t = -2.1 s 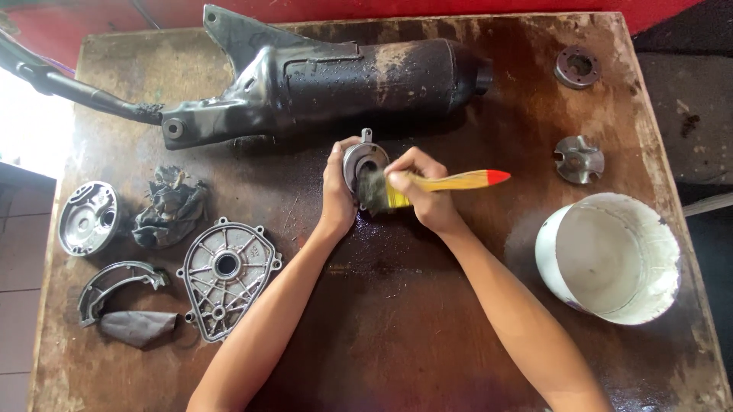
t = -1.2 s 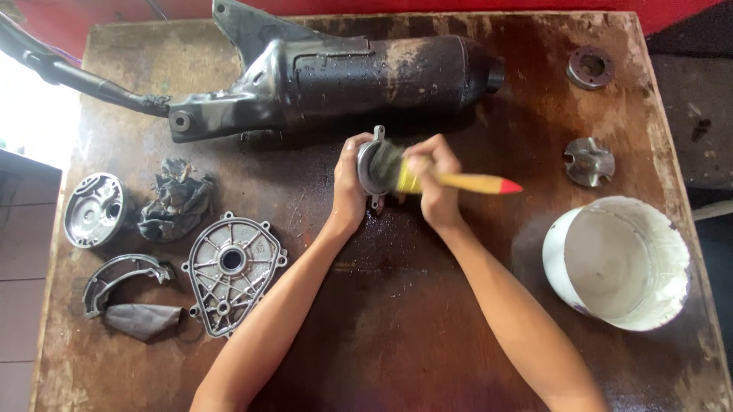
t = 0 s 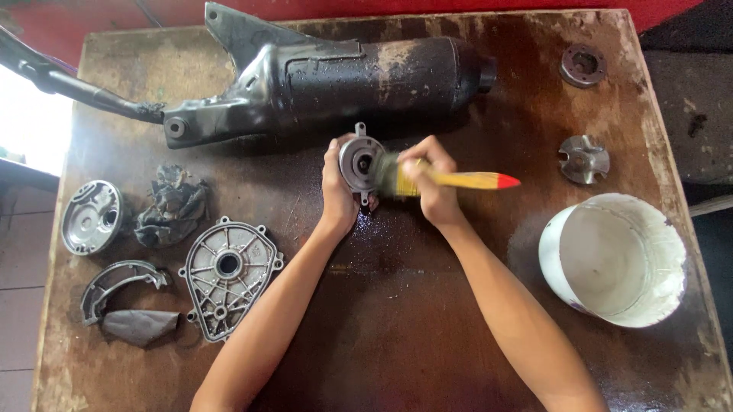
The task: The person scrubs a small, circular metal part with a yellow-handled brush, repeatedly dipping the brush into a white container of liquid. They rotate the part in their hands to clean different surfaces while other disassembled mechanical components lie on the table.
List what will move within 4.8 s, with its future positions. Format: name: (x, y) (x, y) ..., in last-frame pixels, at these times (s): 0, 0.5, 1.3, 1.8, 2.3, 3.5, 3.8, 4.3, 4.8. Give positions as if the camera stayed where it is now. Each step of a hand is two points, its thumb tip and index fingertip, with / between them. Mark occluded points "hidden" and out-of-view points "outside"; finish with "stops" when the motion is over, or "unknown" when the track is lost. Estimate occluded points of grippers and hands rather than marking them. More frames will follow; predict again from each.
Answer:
right hand: (412, 166)/(409, 166) (407, 162)/(404, 159) (402, 167)/(400, 164) (402, 162)/(401, 159) (405, 155)/(401, 153) (412, 163)/(409, 163) (411, 166)/(408, 166) (403, 163)/(400, 159) (406, 155)/(403, 153)

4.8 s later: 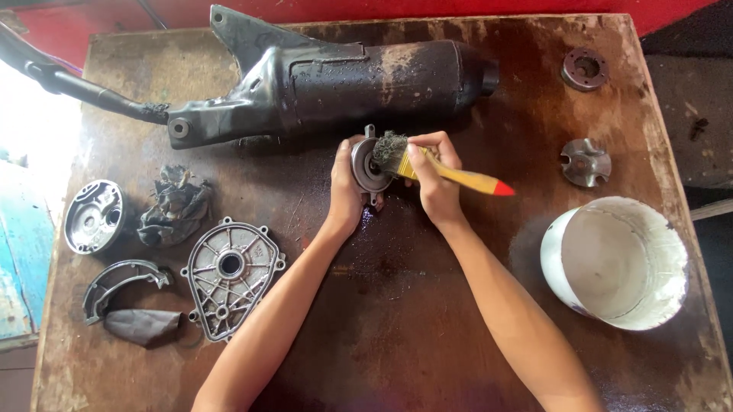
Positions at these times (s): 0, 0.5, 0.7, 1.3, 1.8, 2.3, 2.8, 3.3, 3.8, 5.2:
yellow-handled brush with red tip: (442, 172) (442, 175) (434, 185) (442, 175) (443, 173) (443, 175) (442, 173) (439, 182) (437, 185) (440, 177)
right hand: (406, 156)/(404, 154) (404, 161)/(403, 160) (400, 171)/(400, 169) (402, 159)/(399, 160) (401, 159)/(400, 159) (402, 164)/(400, 160) (400, 162)/(400, 161) (397, 166)/(398, 165) (396, 172)/(398, 172) (401, 161)/(399, 159)

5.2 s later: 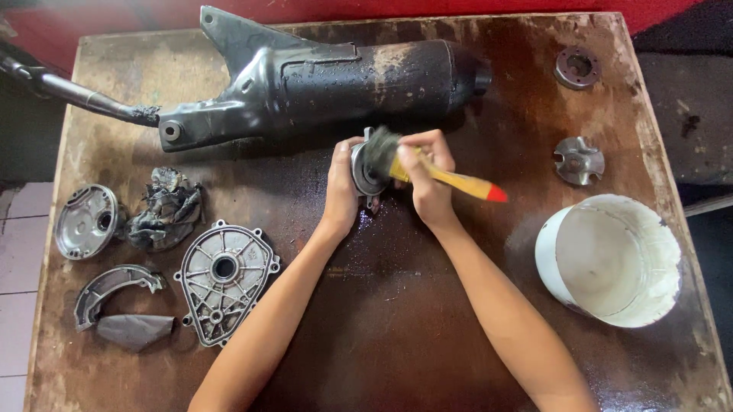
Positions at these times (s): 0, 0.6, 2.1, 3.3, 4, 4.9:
yellow-handled brush with red tip: (436, 175) (435, 188) (437, 178) (438, 182) (435, 190) (442, 176)
right hand: (397, 159)/(395, 157) (400, 170)/(398, 168) (398, 164)/(394, 163) (394, 166)/(394, 163) (397, 175)/(397, 171) (405, 163)/(407, 159)

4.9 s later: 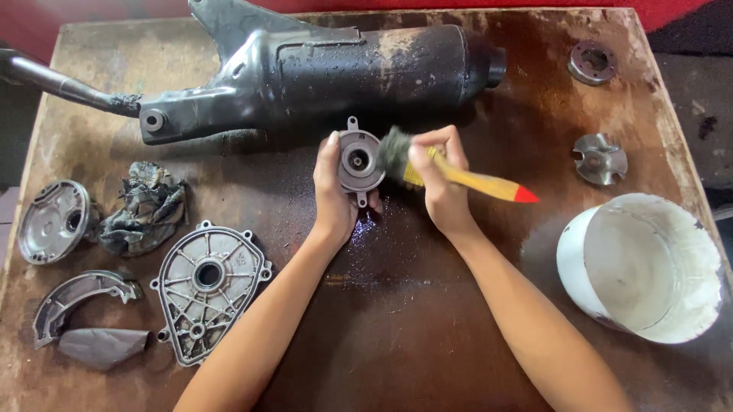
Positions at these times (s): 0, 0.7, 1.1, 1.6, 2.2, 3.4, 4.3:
small round metal housing with two mounting tabs: (359, 160) (358, 154) (363, 160) (375, 162) (367, 161) (370, 165) (354, 162)
yellow-handled brush with red tip: (456, 175) (456, 174) (446, 191) (448, 182) (449, 190) (450, 173) (450, 188)
left hand: (330, 138)/(361, 146) (331, 139)/(354, 125) (339, 140)/(365, 143) (381, 157)/(381, 133) (343, 145)/(359, 116) (348, 143)/(372, 131) (318, 140)/(352, 124)
right hand: (413, 160)/(414, 156) (412, 165)/(414, 161) (391, 178)/(396, 175) (397, 176)/(401, 174) (406, 172)/(409, 165) (400, 158)/(403, 152) (408, 169)/(412, 161)

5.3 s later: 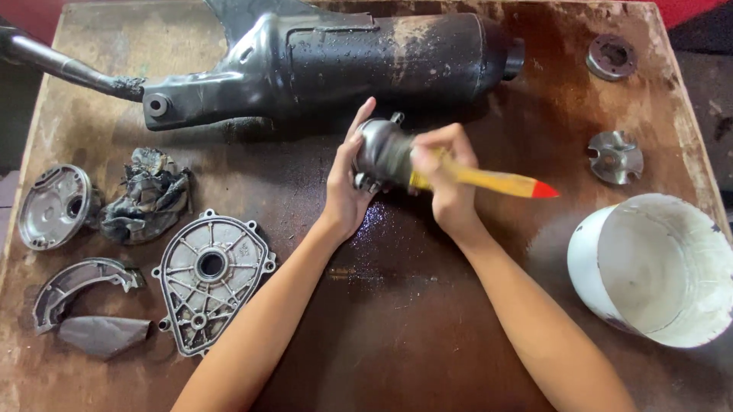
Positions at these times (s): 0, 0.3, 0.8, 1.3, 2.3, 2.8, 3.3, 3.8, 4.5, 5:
small round metal housing with two mounting tabs: (377, 150) (371, 152) (377, 152) (380, 157) (373, 150) (372, 144) (371, 148) (374, 152) (365, 149) (360, 158)
left hand: (355, 136)/(370, 102) (350, 133)/(371, 102) (361, 135)/(376, 109) (373, 142)/(387, 116) (340, 127)/(374, 115) (341, 126)/(368, 107) (341, 137)/(369, 113) (341, 133)/(373, 118) (359, 131)/(362, 119) (339, 132)/(356, 126)
right hand: (409, 155)/(411, 154) (421, 152)/(426, 145) (419, 159)/(427, 155) (425, 152)/(429, 148) (414, 156)/(418, 151) (417, 154)/(423, 146) (422, 148)/(428, 139) (417, 159)/(419, 157) (424, 149)/(426, 148) (427, 150)/(428, 148)

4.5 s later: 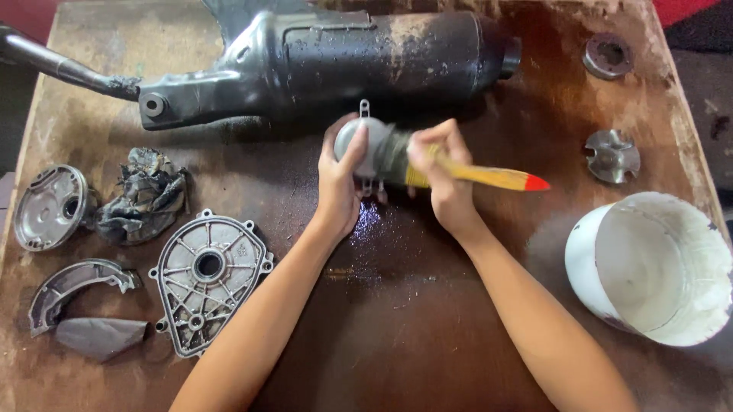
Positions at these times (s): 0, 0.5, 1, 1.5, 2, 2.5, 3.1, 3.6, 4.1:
small round metal housing with two mounting tabs: (363, 148) (358, 156) (365, 152) (372, 158) (371, 151) (359, 150) (365, 157) (377, 160) (378, 161)
yellow-handled brush with red tip: (460, 172) (466, 175) (465, 173) (466, 164) (457, 174) (455, 179) (465, 172) (455, 179) (448, 189)
left hand: (357, 130)/(359, 117) (337, 131)/(354, 125) (340, 134)/(350, 116) (351, 133)/(375, 111) (344, 130)/(375, 108) (326, 125)/(360, 117) (337, 133)/(366, 125) (357, 134)/(381, 126) (356, 134)/(377, 127)
right hand: (422, 147)/(424, 146) (425, 148)/(426, 146) (412, 150)/(413, 148) (415, 146)/(416, 145) (408, 154)/(412, 149) (408, 160)/(412, 155) (419, 151)/(420, 146) (404, 153)/(406, 148) (397, 165)/(401, 160)

